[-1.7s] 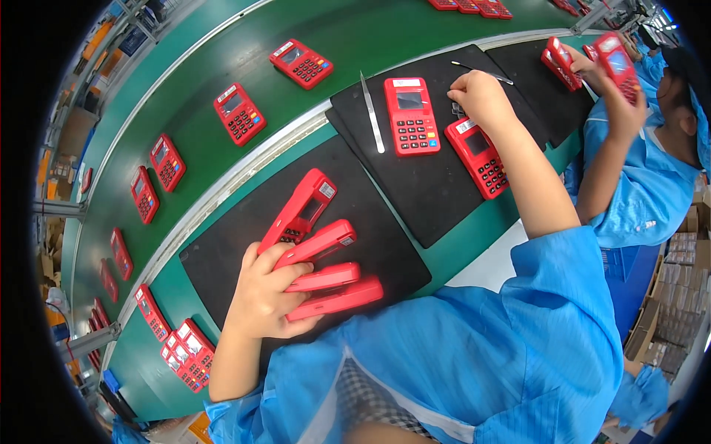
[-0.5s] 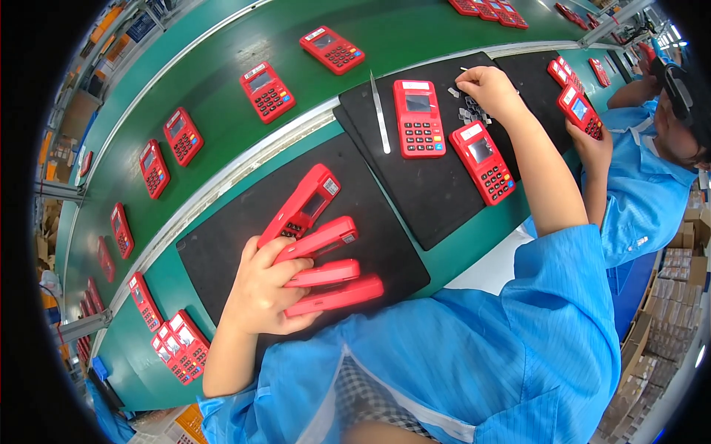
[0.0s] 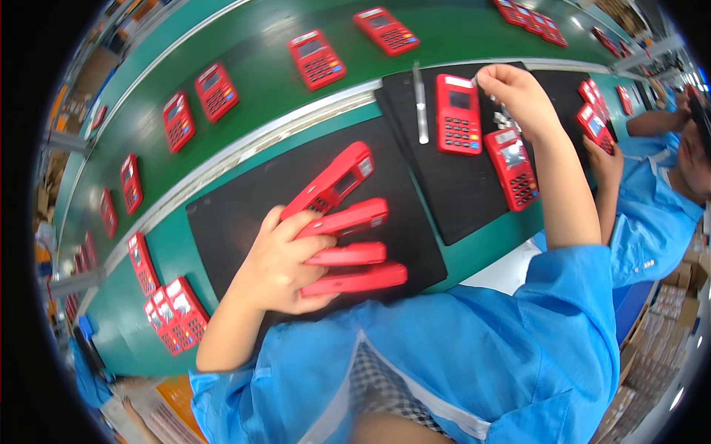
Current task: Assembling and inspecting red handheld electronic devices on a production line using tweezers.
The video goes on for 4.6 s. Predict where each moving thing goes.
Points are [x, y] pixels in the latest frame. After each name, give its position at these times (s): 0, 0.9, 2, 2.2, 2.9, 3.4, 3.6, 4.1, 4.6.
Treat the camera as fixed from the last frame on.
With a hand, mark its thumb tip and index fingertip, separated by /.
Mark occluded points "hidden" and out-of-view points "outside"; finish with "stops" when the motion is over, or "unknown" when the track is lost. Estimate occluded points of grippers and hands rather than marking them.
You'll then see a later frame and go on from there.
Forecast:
bunch of four red payment terminals: [342, 228] [331, 211] [347, 216] [341, 221] [343, 212] [343, 210] [343, 215] [346, 222] [351, 224]
metal tweezers: [421, 103] [421, 103] [421, 103] [421, 103] [421, 103] [421, 103] [421, 103] [421, 103] [403, 89]
left hand: [328, 287]/[319, 270] [323, 285]/[323, 266] [331, 275]/[323, 260] [329, 280]/[318, 265] [333, 269]/[326, 256] [338, 268]/[327, 255] [334, 270]/[325, 260] [331, 275]/[319, 263] [334, 277]/[318, 265]
right hand: [473, 87]/[472, 89] [339, 278]/[335, 260] [495, 92]/[498, 90] [493, 96]/[496, 92] [360, 268]/[360, 265] [371, 291]/[370, 278] [342, 171]/[341, 149] [346, 144]/[348, 145] [398, 109]/[405, 110]

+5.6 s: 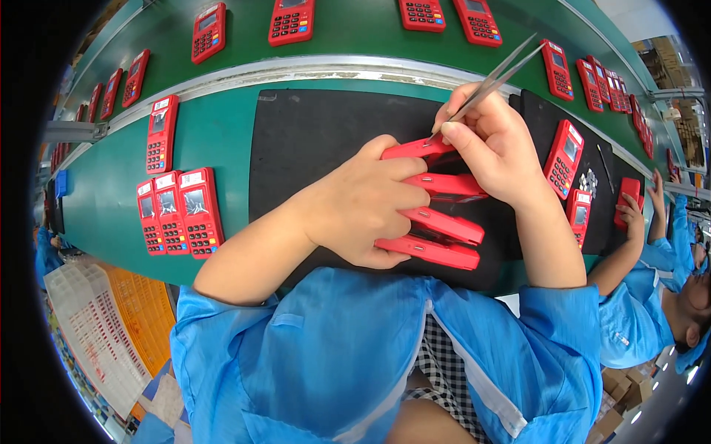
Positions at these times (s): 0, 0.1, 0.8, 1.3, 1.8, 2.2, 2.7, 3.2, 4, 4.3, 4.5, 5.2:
bunch of four red payment terminals: [435, 202] [435, 202] [433, 204] [434, 202] [433, 203] [428, 208] [429, 193] [426, 196] [438, 191] [438, 191] [435, 191] [463, 212]
metal tweezers: [487, 87] [482, 88] [495, 132] [494, 134] [496, 135] [467, 151] [501, 190] [494, 193] [500, 229] [502, 226] [488, 237] [531, 158]
left hand: [392, 253]/[384, 231] [396, 252]/[385, 232] [400, 246]/[387, 229] [398, 246]/[387, 228] [399, 250]/[386, 230] [399, 246]/[387, 229] [401, 242]/[387, 223] [398, 243]/[384, 225] [394, 239]/[391, 220] [393, 239]/[392, 221] [392, 240]/[390, 223] [406, 206]/[419, 212]
right hand: [445, 129]/[444, 112] [443, 132]/[442, 118] [448, 166]/[447, 157] [442, 169]/[443, 157] [442, 170]/[443, 157] [430, 177]/[425, 166] [438, 207]/[444, 197] [435, 208]/[438, 200] [439, 236]/[443, 230] [439, 237]/[443, 231] [432, 242]/[432, 238] [513, 192]/[533, 170]

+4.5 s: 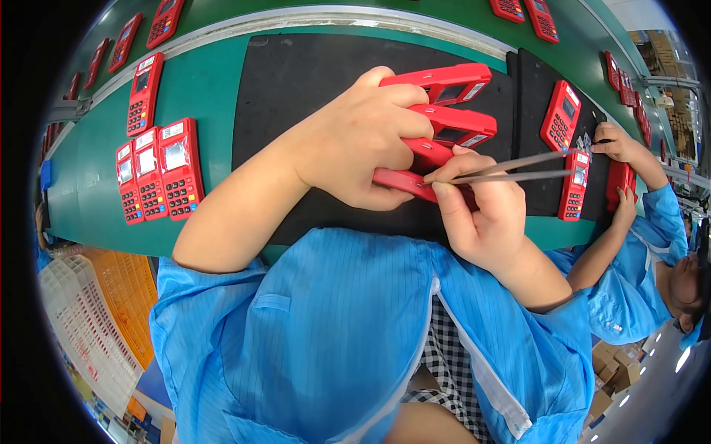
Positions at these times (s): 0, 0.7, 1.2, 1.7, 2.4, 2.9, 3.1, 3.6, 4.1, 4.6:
bunch of four red payment terminals: [438, 133] [471, 148] [379, 114] [339, 101] [403, 106] stops
metal tweezers: [502, 172] [530, 110] [535, 132] stops
left hand: [390, 189]/[388, 169] [410, 140]/[423, 150] [304, 93]/[331, 103] [217, 97]/[237, 95] [318, 151]/[312, 135] [327, 159]/[347, 122] [329, 157]/[363, 106] [338, 155]/[383, 112] [335, 156]/[381, 113] [341, 154]/[385, 114]
right hand: [435, 186]/[437, 180] [513, 147]/[533, 126] [455, 103]/[464, 84] [469, 133]/[480, 105] [473, 175]/[498, 138] [457, 183]/[480, 141] [421, 187]/[461, 133] [408, 169]/[454, 123] [404, 177]/[447, 124] [412, 179]/[454, 125]

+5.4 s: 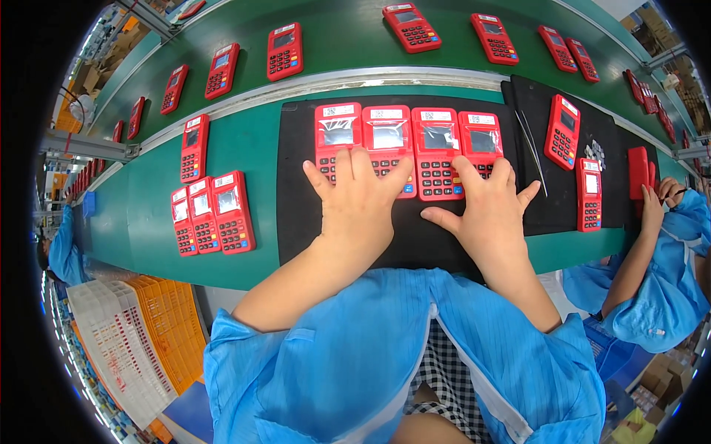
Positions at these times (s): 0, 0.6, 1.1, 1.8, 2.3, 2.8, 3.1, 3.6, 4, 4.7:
bunch of four red payment terminals: [411, 151] [411, 151] [411, 151] [411, 151] [411, 151] [411, 151] [411, 151] [411, 151] [501, 50] [536, 37]
black work mat: [400, 186] [400, 186] [400, 186] [400, 186] [400, 186] [400, 186] [400, 186] [392, 193] [486, 97] [379, 159]
red payment terminal: [412, 28] [412, 28] [412, 28] [412, 28] [462, 26] [478, 12] [265, 196] [244, 241] [434, 1] [230, 193]
red payment terminal: [494, 39] [494, 39] [494, 39] [494, 39] [526, 43] [440, 14] [294, 173] [257, 185] hidden hidden
left hand: [369, 201]/[399, 161] [374, 198]/[400, 161] [374, 199]/[400, 162] [366, 205]/[399, 162] [470, 46]/[442, 45] [443, 3]/[459, 19] [263, 197]/[276, 174] [246, 243]/[247, 215] [406, 24]/[408, 23] [254, 191]/[264, 164]
right hand: [434, 213]/[461, 165] [438, 217]/[465, 164] [438, 217]/[466, 163] [447, 217]/[470, 167] [504, 55]/[529, 57] [439, 49]/[451, 29] [492, 227]/[516, 195] [497, 239]/[515, 208] [597, 120]/[595, 112] [510, 210]/[532, 170]

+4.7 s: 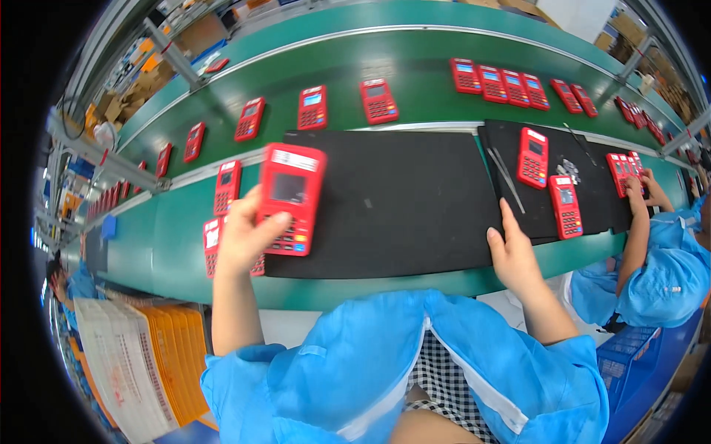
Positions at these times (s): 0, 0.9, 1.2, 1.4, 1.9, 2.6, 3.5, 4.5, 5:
red payment terminal: [290, 200] [356, 235] [358, 240] [355, 241] [355, 250] [411, 247] [475, 235] [470, 239] [478, 232]
red payment terminal: hidden [357, 208] [349, 210] [343, 211] [326, 217] [416, 219] [464, 235] [451, 240] [463, 234]
red payment terminal: [379, 101] [363, 113] [365, 181] [350, 185] [353, 192] [426, 192] [436, 208] [436, 214] [445, 209]
red payment terminal: [250, 119] [250, 119] [250, 119] [250, 119] [250, 119] [417, 168] [433, 178] [418, 190] [427, 186]
red payment terminal with lit screen: [565, 206] [565, 206] [565, 206] [565, 206] [565, 206] [565, 206] [565, 206] [597, 188] [601, 193]
left hand: [291, 217]/[297, 200] [361, 262]/[363, 245] [370, 264]/[365, 250] [370, 260]/[362, 249] [368, 264]/[365, 254] [402, 266]/[407, 249] [418, 269]/[429, 247] [412, 272]/[423, 250] [422, 269]/[431, 245]
right hand: [493, 231]/[508, 196] [382, 92]/[400, 87] [399, 158]/[407, 164] [400, 158]/[401, 167] [270, 115]/[304, 96] [454, 133]/[451, 149] [445, 155]/[445, 169] [588, 197]/[596, 192] [569, 182]/[575, 186]

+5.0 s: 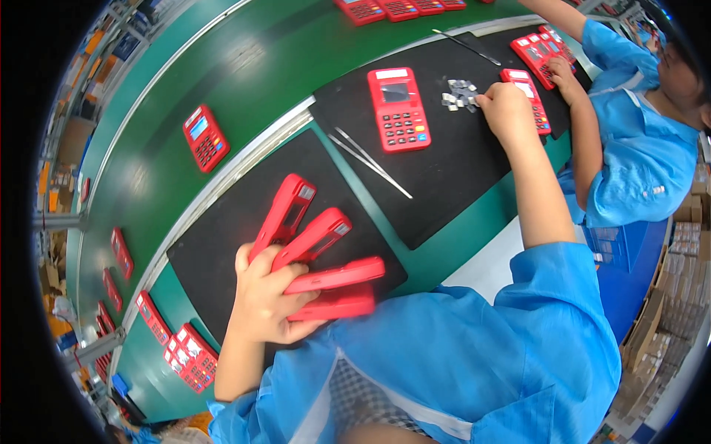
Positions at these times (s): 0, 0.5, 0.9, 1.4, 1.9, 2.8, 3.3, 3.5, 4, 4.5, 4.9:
red payment terminal: [331, 305] [359, 283] [356, 287] [340, 288] [335, 296] [352, 289] [319, 295] [333, 294] [340, 290] [326, 278] [317, 285]
red payment terminal: [336, 276] [357, 251] [354, 256] [343, 253] [335, 264] [338, 259] [320, 263] [319, 264] [342, 256] [333, 243] [310, 254]
red payment terminal: [311, 241] [321, 219] [307, 235] [320, 216] [313, 226] [307, 233] [323, 220] [319, 219] [315, 219] [314, 208] [310, 210]
red payment terminal: [283, 216] [302, 185] [304, 188] [291, 192] [283, 201] [294, 193] [291, 194] [288, 195] [283, 194] [272, 197] [272, 199]
pile of small SIM cards: [460, 95] [460, 95] [460, 95] [455, 97] [447, 125] stops
left hand: [321, 317]/[313, 295] [340, 298]/[329, 275] [339, 299]/[333, 275] [327, 301]/[319, 275] [320, 310]/[310, 284] [338, 297]/[323, 282] [331, 300]/[320, 283] [326, 300]/[318, 279] [323, 301]/[314, 282] [335, 284]/[320, 273] [324, 286]/[319, 270]
right hand: [476, 98]/[486, 100] [338, 209]/[332, 201] [325, 237]/[314, 225] [455, 104]/[458, 78] [469, 171]/[462, 147] [314, 234]/[310, 230] [345, 289]/[340, 272] [362, 281]/[356, 268] [478, 151]/[481, 147] [331, 295]/[330, 292] [327, 287]/[327, 285]

